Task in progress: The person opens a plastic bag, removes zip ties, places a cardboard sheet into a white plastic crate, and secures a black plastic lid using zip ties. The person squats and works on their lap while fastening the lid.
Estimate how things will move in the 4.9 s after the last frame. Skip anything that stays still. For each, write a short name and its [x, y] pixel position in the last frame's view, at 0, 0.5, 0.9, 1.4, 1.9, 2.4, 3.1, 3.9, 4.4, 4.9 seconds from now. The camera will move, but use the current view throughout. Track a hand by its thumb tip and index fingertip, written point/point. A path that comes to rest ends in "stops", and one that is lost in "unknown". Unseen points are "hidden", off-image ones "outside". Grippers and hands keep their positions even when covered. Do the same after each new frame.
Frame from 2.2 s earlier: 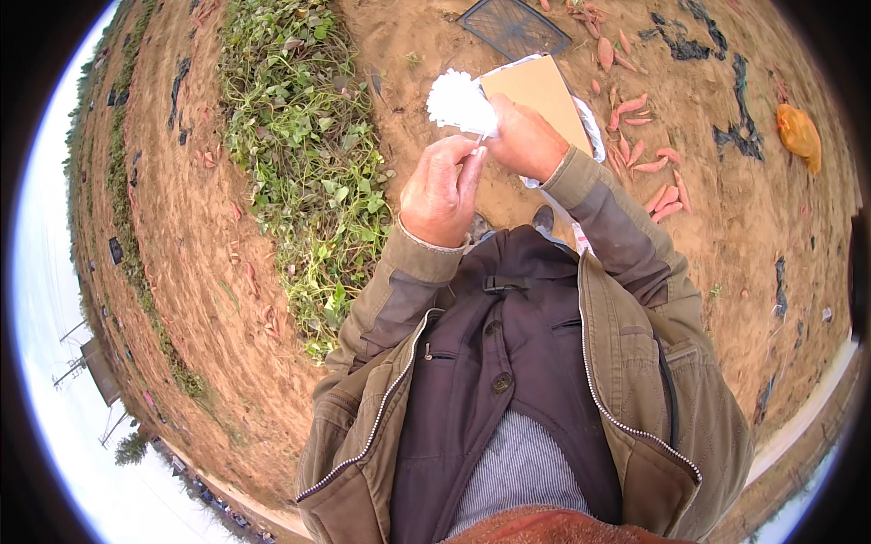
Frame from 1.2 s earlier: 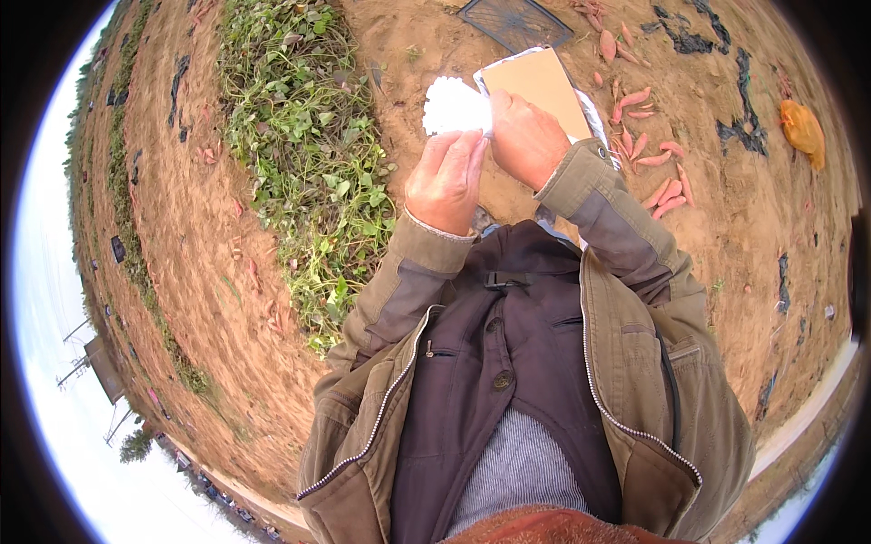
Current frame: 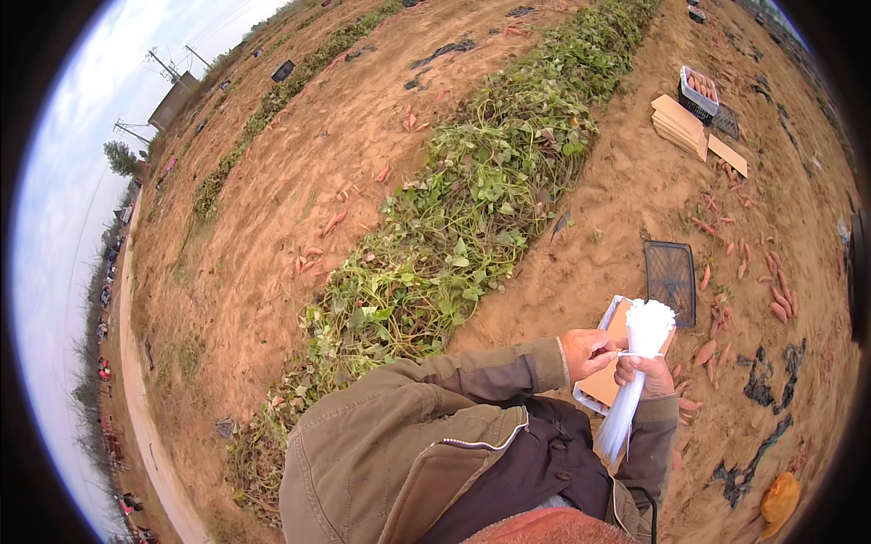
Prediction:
bundle of white zip ties: [637, 364] [627, 358] [645, 360] [648, 352] [638, 356] [640, 367] [641, 363] [645, 362] [602, 381] [595, 380]
left hand: [611, 357]/[607, 352] [609, 356]/[602, 353] [592, 331]/[585, 328] [611, 347]/[617, 332] [619, 367]/[613, 368] [612, 373]/[598, 384] [622, 359]/[600, 374] [604, 323]/[600, 319] [622, 380]/[639, 359] [616, 388]/[633, 361]
right hand: [636, 359]/[621, 344] [617, 354]/[613, 349] [638, 353]/[636, 348] [635, 347]/[638, 338] [624, 361]/[622, 347] [622, 383]/[618, 354] [619, 370]/[622, 363] [623, 368]/[625, 351] [587, 386]/[589, 371] [578, 377]/[580, 362]

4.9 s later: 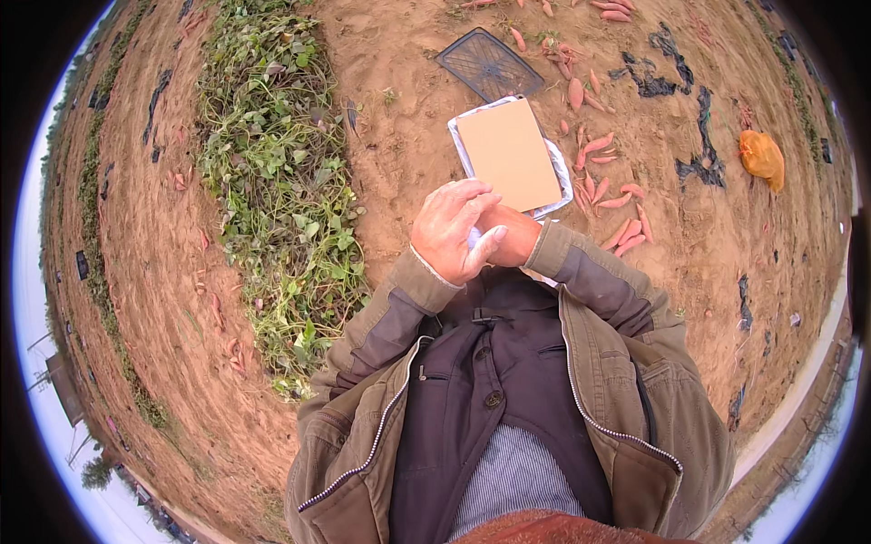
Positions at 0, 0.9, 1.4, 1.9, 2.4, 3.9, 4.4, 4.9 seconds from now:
bundle of white zip ties: [476, 241] [532, 242] [513, 189] [503, 239] [468, 266] [465, 305] [475, 295] [470, 233]
left hand: [501, 233]/[491, 194] [449, 210]/[451, 201] [453, 146]/[457, 142] [447, 127]/[458, 128] [419, 114]/[433, 118] [442, 140]/[439, 131] [480, 124]/[475, 110] [475, 120]/[474, 107]
right hand: [461, 249]/[449, 234] [513, 250]/[525, 244] [504, 179]/[522, 174] [480, 242]/[502, 230] [433, 254]/[458, 255] [479, 286]/[488, 292] [489, 283]/[490, 289] [540, 239]/[546, 251]

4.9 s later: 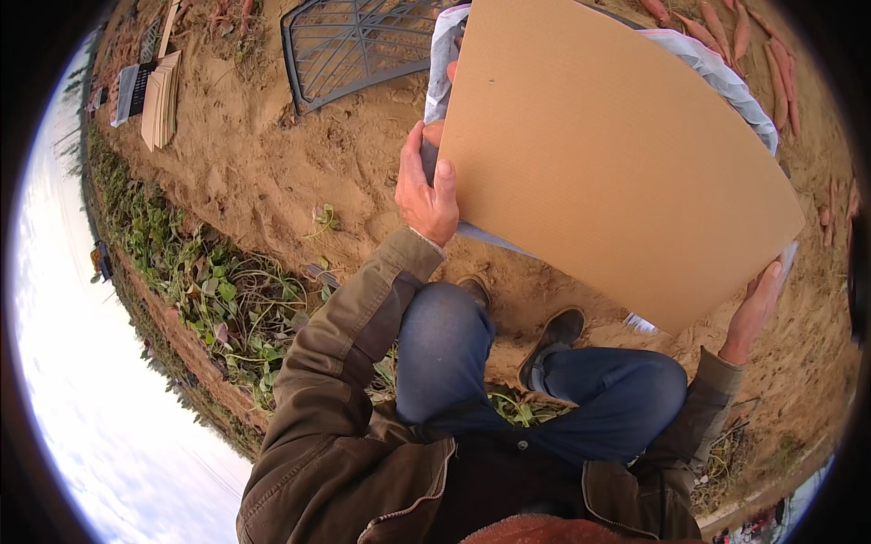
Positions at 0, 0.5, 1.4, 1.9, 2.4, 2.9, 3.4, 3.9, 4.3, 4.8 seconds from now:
brown cardboard sheet: [599, 156] [583, 145] [605, 149] [602, 141] [597, 138] [601, 136] [589, 141] [591, 148] [592, 156] [601, 159]
white plastic crate liner: [599, 143] [599, 143] [599, 143] [606, 123] [598, 123] [593, 108] [588, 124] [581, 140] [581, 146] [593, 139]
left hand: [451, 160]/[417, 125] [463, 164]/[422, 128] [478, 152]/[434, 112] [433, 126]/[448, 127] [444, 137]/[456, 126] [451, 136]/[460, 134] [428, 165]/[432, 164] [404, 192]/[415, 189] [407, 124]/[407, 115] [445, 44]/[438, 41]
right hand: [762, 264]/[766, 251] [728, 208]/[762, 197] [541, 111]/[579, 56] [540, 112]/[583, 54] [548, 57]/[600, 13] [562, 74]/[603, 25] [550, 93]/[596, 39] [531, 141]/[552, 71] [530, 141]/[548, 73] [528, 144]/[545, 77]

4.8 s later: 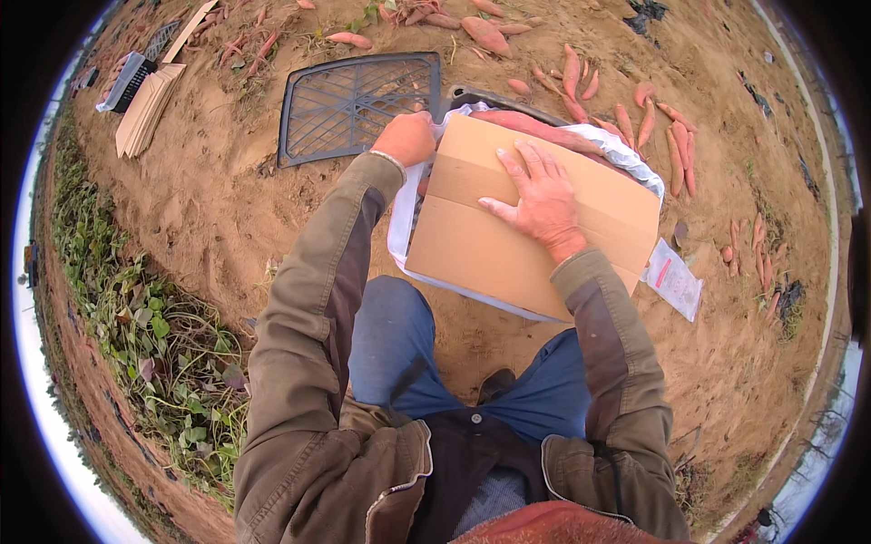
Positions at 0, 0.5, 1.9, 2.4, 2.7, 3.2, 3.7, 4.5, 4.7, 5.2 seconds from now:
brown cardboard sheet: [535, 215] [527, 220] [548, 210] [550, 219] [552, 215] [552, 216] [554, 219] stops
left hand: [433, 128]/[426, 126] [437, 130]/[415, 123] [424, 157]/[419, 155] [443, 152]/[438, 149] [436, 150]/[432, 148] [440, 162]/[437, 152] [437, 155]/[430, 153] [457, 159]/[453, 151] [461, 153]/[457, 146] [465, 151]/[462, 137]
right hand: [488, 200]/[506, 154] [488, 194]/[499, 151] [471, 181]/[489, 146] [447, 157]/[442, 144] [442, 158]/[442, 144] [450, 153]/[452, 149] [442, 155]/[442, 145] [456, 144]/[461, 151] [487, 122]/[478, 130] [514, 115]/[507, 121]

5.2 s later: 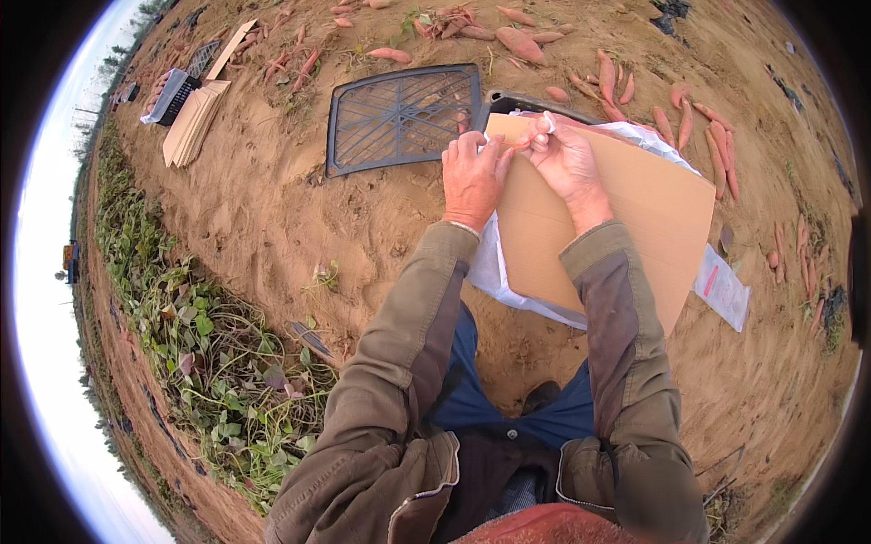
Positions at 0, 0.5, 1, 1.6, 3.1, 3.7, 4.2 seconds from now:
white plastic crate liner: [578, 224] [586, 225] [577, 219] [577, 216] [582, 226] [588, 224] [606, 226]
left hand: [506, 153]/[501, 139] [524, 155]/[524, 142] [600, 210]/[613, 185] [604, 212]/[616, 182] [608, 222]/[616, 186] stops
right hand: [549, 115]/[543, 121] [610, 148]/[608, 131] [689, 277]/[685, 278] [663, 283]/[653, 278] [702, 217]/[687, 208] [715, 187]/[708, 189] [740, 175]/[729, 172]

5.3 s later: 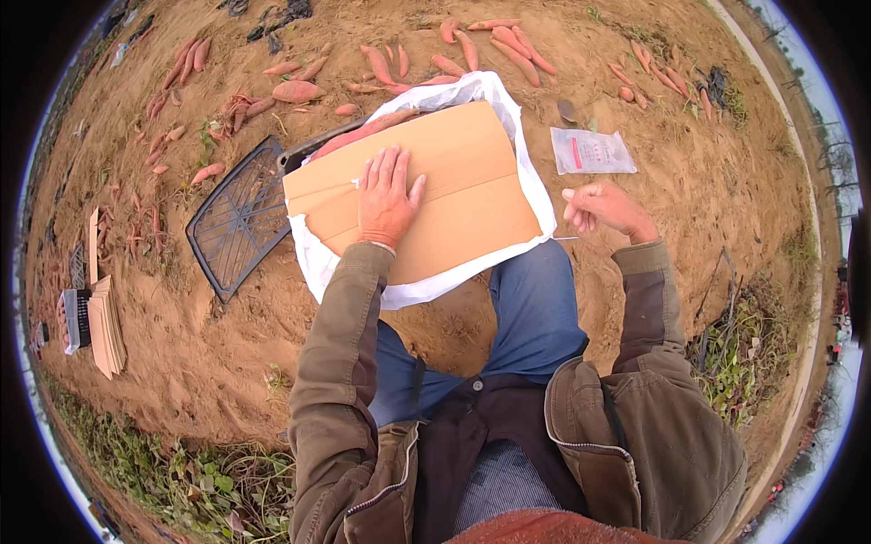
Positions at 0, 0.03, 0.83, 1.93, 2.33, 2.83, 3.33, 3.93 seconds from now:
brown cardboard sheet: [416, 192] [416, 192] [415, 187] [402, 193] [401, 193] [395, 194] [392, 194] [386, 187]
white plastic crate liner: [425, 197] [425, 197] [425, 192] [416, 199] [412, 201] [407, 204] [396, 219] [392, 215]
left hand: [421, 180]/[406, 153] [421, 180]/[406, 154] [489, 135]/[482, 110] [510, 135]/[502, 117] [501, 136]/[502, 130] [500, 144]/[504, 140] [401, 159]/[369, 127] [365, 193]/[336, 170]
right hand: [566, 191]/[563, 198] [569, 183]/[566, 187] [510, 117]/[515, 114] [510, 126]/[508, 120] [510, 130]/[513, 123] [483, 145]/[492, 162] [477, 149]/[489, 163] [367, 198]/[380, 194]

